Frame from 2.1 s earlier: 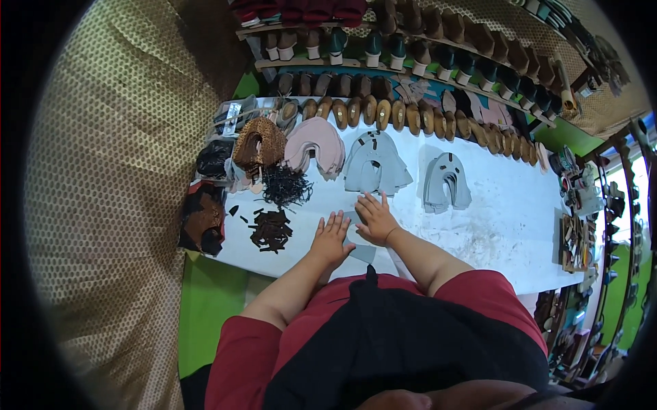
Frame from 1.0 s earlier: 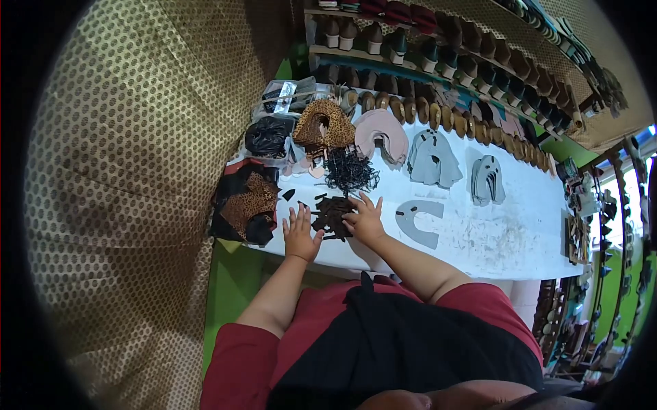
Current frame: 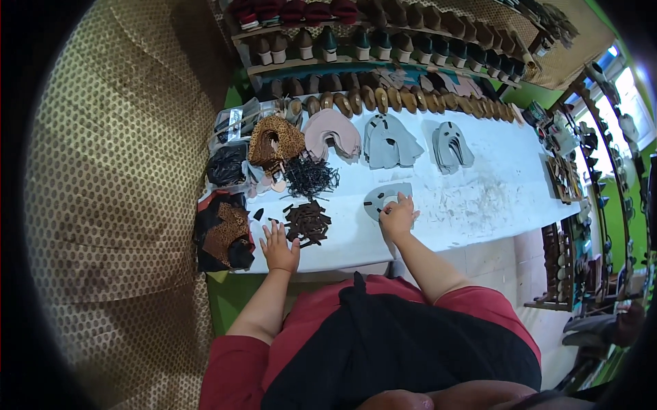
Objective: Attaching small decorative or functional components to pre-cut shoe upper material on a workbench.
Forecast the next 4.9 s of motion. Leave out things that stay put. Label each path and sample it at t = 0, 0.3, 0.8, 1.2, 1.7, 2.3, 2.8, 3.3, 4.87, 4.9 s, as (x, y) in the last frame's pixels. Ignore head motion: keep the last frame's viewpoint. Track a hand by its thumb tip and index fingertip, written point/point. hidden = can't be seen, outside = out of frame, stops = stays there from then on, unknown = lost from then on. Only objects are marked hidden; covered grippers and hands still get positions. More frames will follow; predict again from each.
left hand: (297, 241)/(280, 224) (296, 241)/(280, 225) (294, 241)/(279, 226) (292, 242)/(278, 226) (328, 236)/(320, 216) (374, 216)/(367, 215) (368, 214)/(371, 209) (369, 214)/(369, 214) (311, 245)/(288, 222) (306, 247)/(280, 226)
right hand: (384, 215)/(386, 213) (384, 215)/(385, 215) (382, 217)/(384, 216) (382, 217)/(382, 216) (383, 228)/(379, 214) stops

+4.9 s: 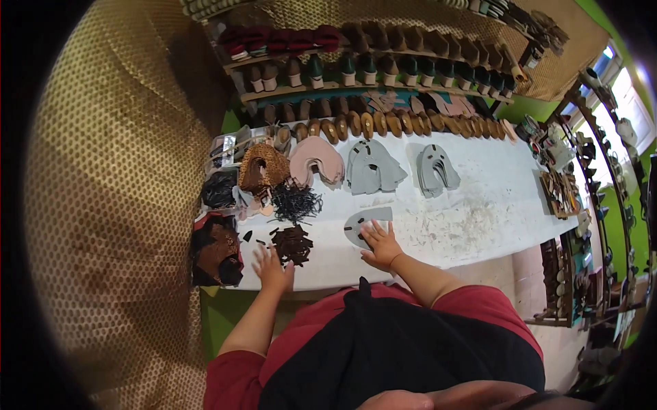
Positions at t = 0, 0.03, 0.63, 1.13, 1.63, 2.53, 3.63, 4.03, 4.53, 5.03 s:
grey U-shaped shoe upper: (360, 227) (360, 227) (360, 227) (360, 227) (361, 226) (371, 237) (437, 162) stops
small dark strip: (360, 236) (360, 236) (360, 236) (360, 236) (360, 236) hidden (431, 160) stops
left hand: (297, 265)/(275, 243) (292, 267)/(268, 247) (295, 286)/(272, 252) unknown
right hand: (363, 255)/(362, 231) (362, 253)/(362, 229) (368, 250)/(364, 225) (374, 250)/(364, 232) (371, 229)/(362, 217) (366, 225)/(365, 224) (434, 154)/(433, 149) (412, 158)/(416, 144) (370, 161)/(367, 151) (370, 166)/(369, 162)

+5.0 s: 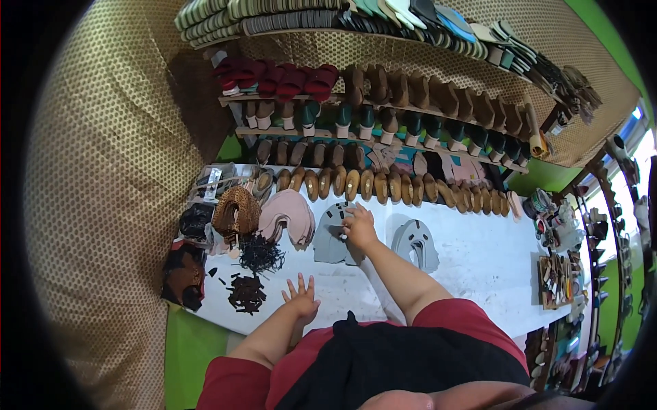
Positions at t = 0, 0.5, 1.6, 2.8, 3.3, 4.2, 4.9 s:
grey U-shaped shoe upper: (342, 233) (359, 295) (327, 304) stops
small dark strip: hidden hidden (258, 281) (328, 290) (326, 286) (326, 291) (328, 292)
left hand: (320, 302)/(311, 278) (323, 301)/(312, 274) (246, 325)/(230, 293) (265, 314)/(253, 292) (294, 320)/(285, 298) (309, 312)/(304, 293) (320, 297)/(313, 295)
right hand: (344, 231)/(343, 227) (371, 283)/(366, 277) (264, 282)/(267, 276) (332, 289)/(333, 285) (330, 288)/(329, 286) (328, 292)/(328, 289) (338, 304)/(329, 292)

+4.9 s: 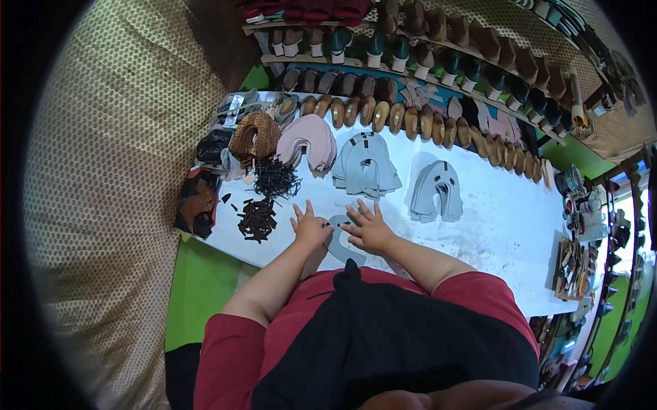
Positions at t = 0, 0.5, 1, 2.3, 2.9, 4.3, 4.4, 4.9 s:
small dark strip: (234, 208) (234, 208) (234, 208) (234, 208) (235, 207) (308, 251) (310, 253) (340, 238)
left hand: (333, 230)/(327, 228) (337, 230)/(337, 227) (336, 229)/(335, 225) (345, 248)/(344, 219) (240, 214)/(241, 207) (304, 247)/(305, 247) (306, 250)/(307, 250) (306, 252)/(317, 237)
right hand: (351, 239)/(343, 226) (352, 239)/(346, 228) (354, 240)/(352, 229) (353, 233)/(352, 212) (359, 232)/(363, 210) (314, 252)/(314, 251) (316, 255)/(316, 255) (342, 242)/(344, 241)

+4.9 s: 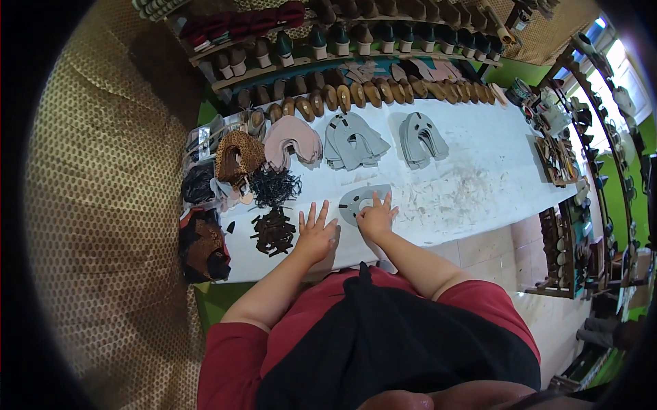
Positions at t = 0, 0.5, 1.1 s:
left hand: (332, 242)/(336, 222) (333, 242)/(335, 221) (347, 216)/(339, 213)
right hand: (359, 219)/(360, 218) (361, 218)/(360, 212) (360, 233)/(357, 214)

